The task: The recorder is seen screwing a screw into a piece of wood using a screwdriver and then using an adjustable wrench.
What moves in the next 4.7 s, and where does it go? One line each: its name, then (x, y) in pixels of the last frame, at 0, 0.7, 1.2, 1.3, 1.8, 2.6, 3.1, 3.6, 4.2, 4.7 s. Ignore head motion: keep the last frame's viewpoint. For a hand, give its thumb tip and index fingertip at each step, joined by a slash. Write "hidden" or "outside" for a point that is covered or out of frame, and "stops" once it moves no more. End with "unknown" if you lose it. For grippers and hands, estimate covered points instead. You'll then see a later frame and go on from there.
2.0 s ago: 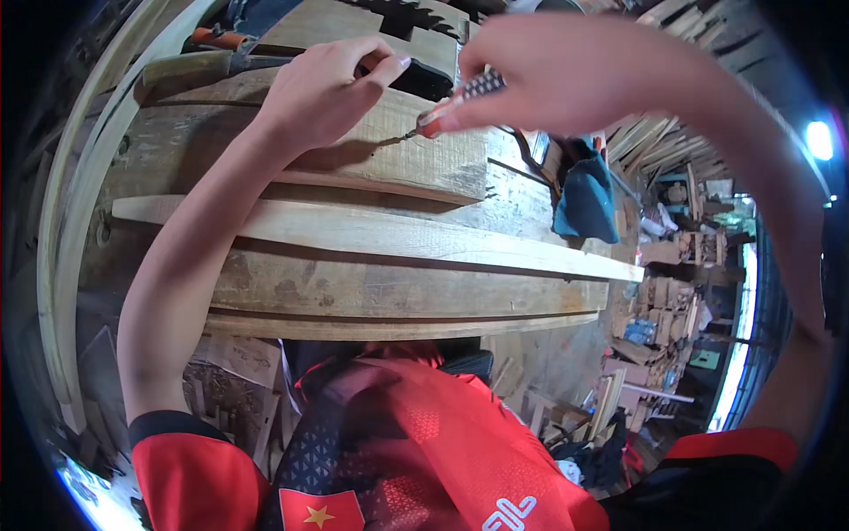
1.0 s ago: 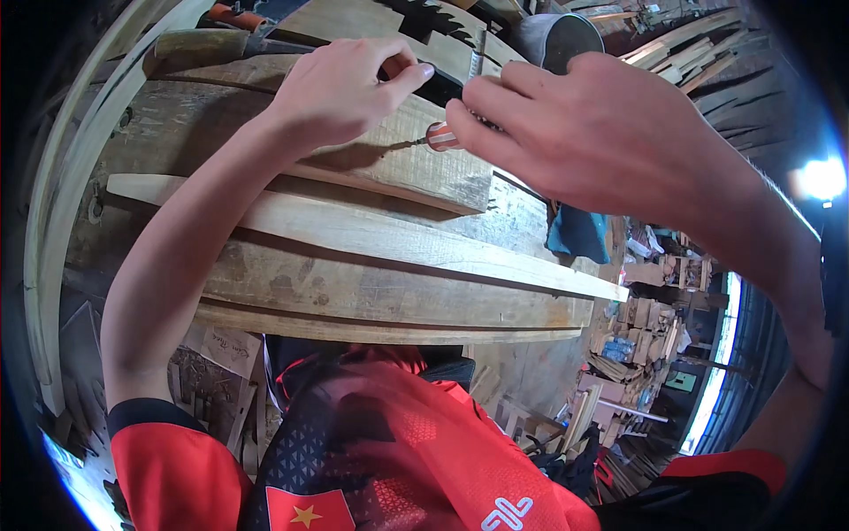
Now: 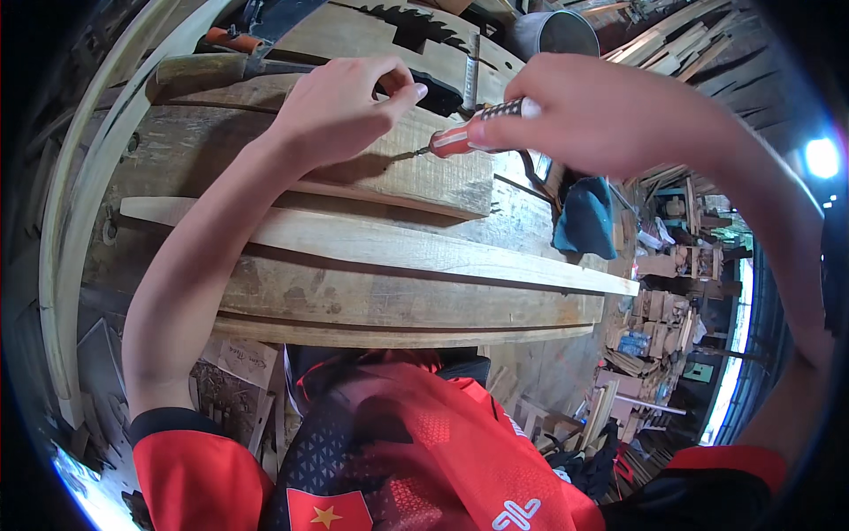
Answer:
red, white and black screwdriver: (468, 134) (472, 144) (467, 142) (479, 144) (436, 122) (462, 152) (455, 144) (449, 150) (436, 150) (459, 147)
small metal screw: (402, 157) (416, 163) (401, 158) (404, 159) (410, 155) (446, 161) (407, 161) (399, 159) (414, 157) hidden
left hand: (413, 92)/(397, 87) (417, 91)/(399, 84) (412, 96)/(395, 91) (413, 94)/(396, 87) (405, 99)/(401, 91) (418, 98)/(416, 90) (400, 98)/(395, 99) (404, 100)/(394, 101) (397, 96)/(392, 95) (411, 146)/(422, 108)
right hand: (492, 131)/(562, 140) (488, 155)/(543, 103) (468, 133)/(578, 163) (485, 171)/(518, 101) (453, 127)/(483, 107) (496, 194)/(521, 160) (485, 145)/(547, 141) (511, 153)/(491, 124) (490, 154)/(508, 142) (423, 136)/(524, 144)

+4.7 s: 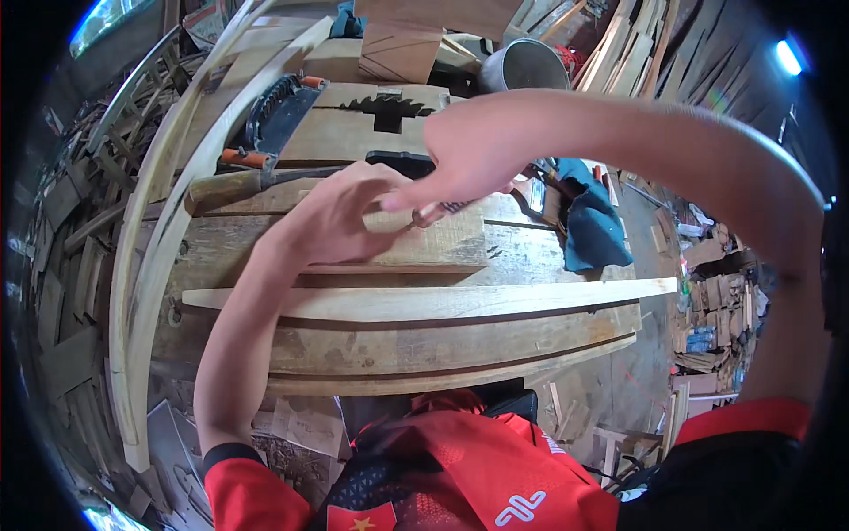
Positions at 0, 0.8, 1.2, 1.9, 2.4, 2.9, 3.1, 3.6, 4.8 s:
red, white and black screwdriver: (435, 211) (351, 92) (351, 92) (351, 92) (351, 92) (334, 111) (340, 87) (373, 174) (370, 158)
rectangular wooden block: (402, 239) (398, 126) (399, 119) (476, 174) (479, 195) (385, 249) (382, 241) (393, 250) (428, 243)
small metal screw: hidden hidden hidden (470, 178) (482, 196) (390, 243) (392, 231) (397, 235) hidden
left hand: (400, 220)/(403, 186) (347, 146)/(388, 126) (360, 111)/(425, 120) (464, 226)/(483, 155) (395, 114)/(383, 111) (347, 117)/(319, 133) (347, 101)/(331, 115) (390, 198)/(376, 178) (371, 219)/(354, 190)
right hand: (396, 213)/(486, 191) (499, 191)/(487, 171) (470, 225)/(465, 189) (513, 197)/(507, 170) (531, 233)/(527, 183) (479, 313)/(484, 286) (467, 298)/(483, 281) (465, 294)/(485, 280) (386, 188)/(428, 154)

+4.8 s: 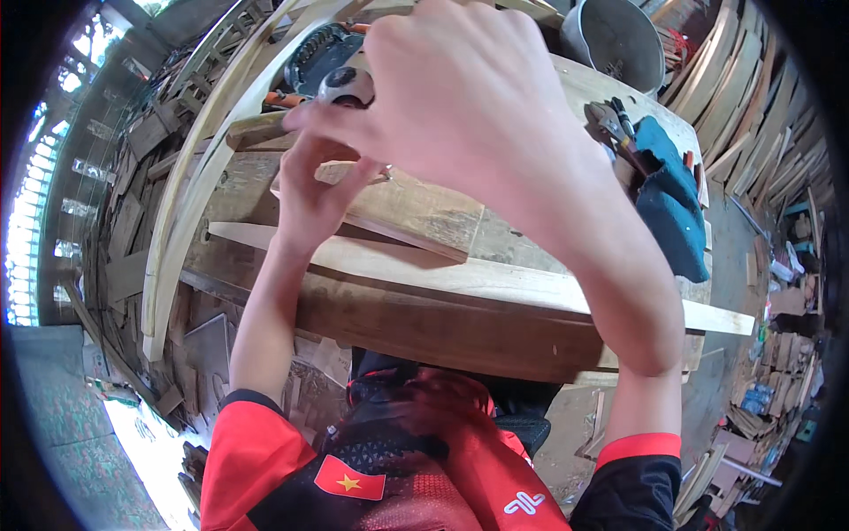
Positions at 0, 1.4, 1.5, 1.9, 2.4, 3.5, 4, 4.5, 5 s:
red, white and black screwdriver: (350, 93) (381, 101) (382, 105) (377, 97) (349, 96) (394, 104) (385, 116) (380, 110) (397, 90)
small black case with barcode label: hidden hidden hidden hidden hidden hidden (381, 95) (234, 97) (241, 92)
left hand: (373, 160)/(358, 130) (385, 143)/(391, 123) (387, 142)/(388, 121) (400, 146)/(389, 135) (404, 143)/(371, 114) (397, 111)/(406, 87) (400, 123)/(398, 104) (227, 96)/(213, 100) (415, 163)/(415, 122)
right hand: (333, 119)/(404, 85) (341, 102)/(411, 80) (353, 94)/(424, 85) (364, 125)/(396, 96) (326, 121)/(424, 45) (382, 127)/(427, 108) (372, 137)/(419, 101) (367, 136)/(420, 109) (383, 115)/(415, 83)

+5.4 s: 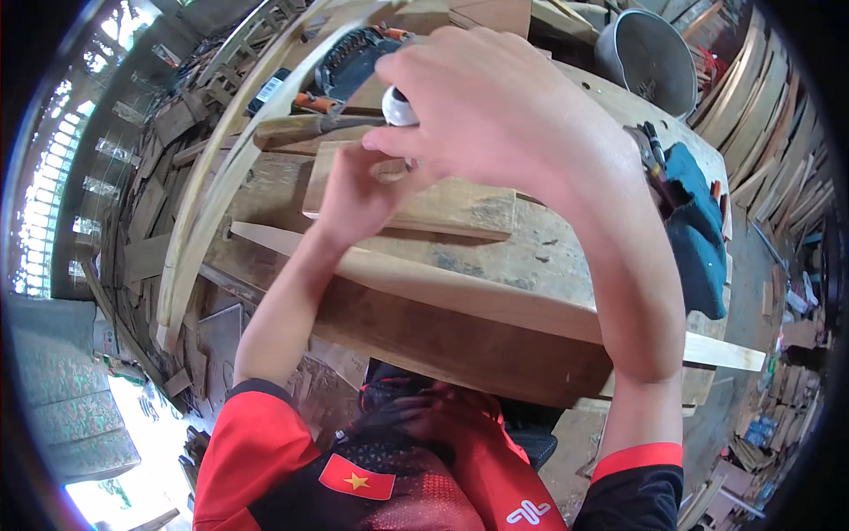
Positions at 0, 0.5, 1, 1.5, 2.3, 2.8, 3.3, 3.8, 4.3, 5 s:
red, white and black screwdriver: (401, 113) (397, 114) (408, 125) (409, 132) (395, 112) (410, 111) (396, 111) (419, 107) (432, 113) (421, 129)
left hand: (437, 171)/(427, 145) (435, 170)/(406, 149) (421, 177)/(408, 148) (426, 179)/(420, 151) (439, 173)/(410, 137) (439, 179)/(418, 132) (433, 176)/(402, 135) (439, 174)/(408, 135) (427, 176)/(419, 144) (396, 180)/(412, 139)
right hand: (391, 144)/(427, 99) (405, 140)/(468, 132) (369, 140)/(422, 115) (427, 133)/(434, 107) (440, 126)/(453, 114) (435, 126)/(458, 116) (384, 124)/(422, 92) (402, 141)/(417, 105) (401, 143)/(456, 105) (416, 167)/(390, 113)

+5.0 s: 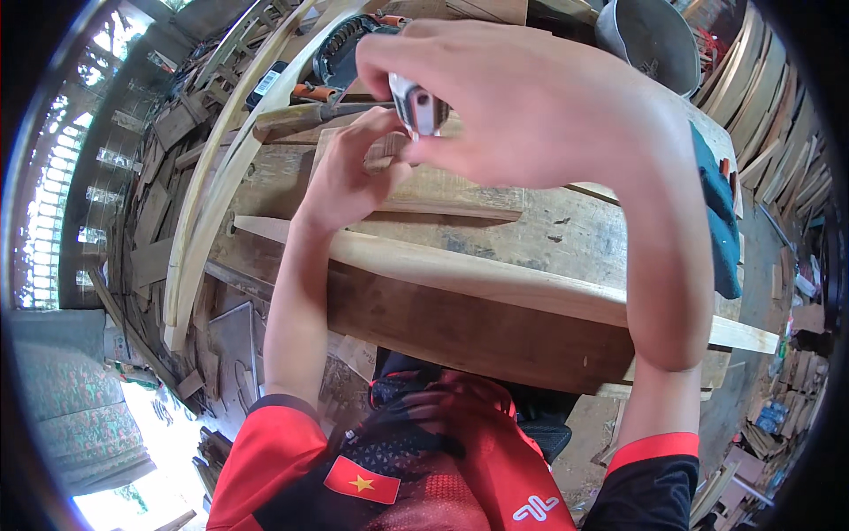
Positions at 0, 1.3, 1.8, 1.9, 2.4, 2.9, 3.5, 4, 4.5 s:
red, white and black screwdriver: (421, 106) (594, 85) (628, 175) (629, 178) (626, 184) (628, 184) (608, 170) stops
small metal screw: hidden hidden hidden hidden hidden (398, 184) (413, 167) (425, 154) (427, 156)
left hand: (398, 162)/(412, 119) (388, 179)/(414, 161) (380, 190)/(406, 166) (380, 191)/(406, 165) (395, 202)/(409, 171) (380, 191)/(388, 165) (396, 162)/(410, 147) (413, 153)/(421, 141) (407, 156)/(420, 144)
right hand: (418, 141)/(387, 89) (603, 104)/(596, 60) (639, 191)/(652, 157) (642, 193)/(655, 158) (633, 196)/(654, 163) (632, 197)/(654, 164) (616, 182)/(627, 155) stops

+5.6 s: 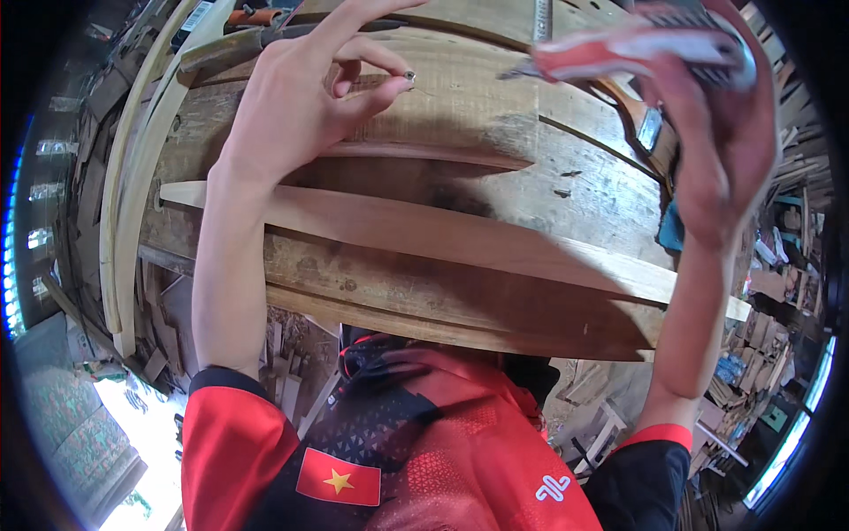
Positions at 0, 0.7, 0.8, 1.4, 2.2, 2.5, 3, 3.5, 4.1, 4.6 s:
red, white and black screwdriver: (637, 53) outside (435, 1) outside outside outside (428, 10) (362, 20) outside outside
small metal screw: (410, 77) (416, 73) (416, 74) (368, 97) (396, 91) hidden hidden hidden hidden hidden
left hand: (405, 79)/(425, 3) (405, 83)/outside (405, 83)/outside (396, 45)/(404, 8) (427, 48)/(426, 9) (446, 58)/(430, 18) (459, 64)/(444, 13) (429, 26)/(423, 0) (463, 21)/outside (424, 53)/(408, 6)
right hand: (671, 62)/(685, 4) outside outside outside outside outside (402, 30)/outside (349, 33)/outside outside (362, 10)/outside

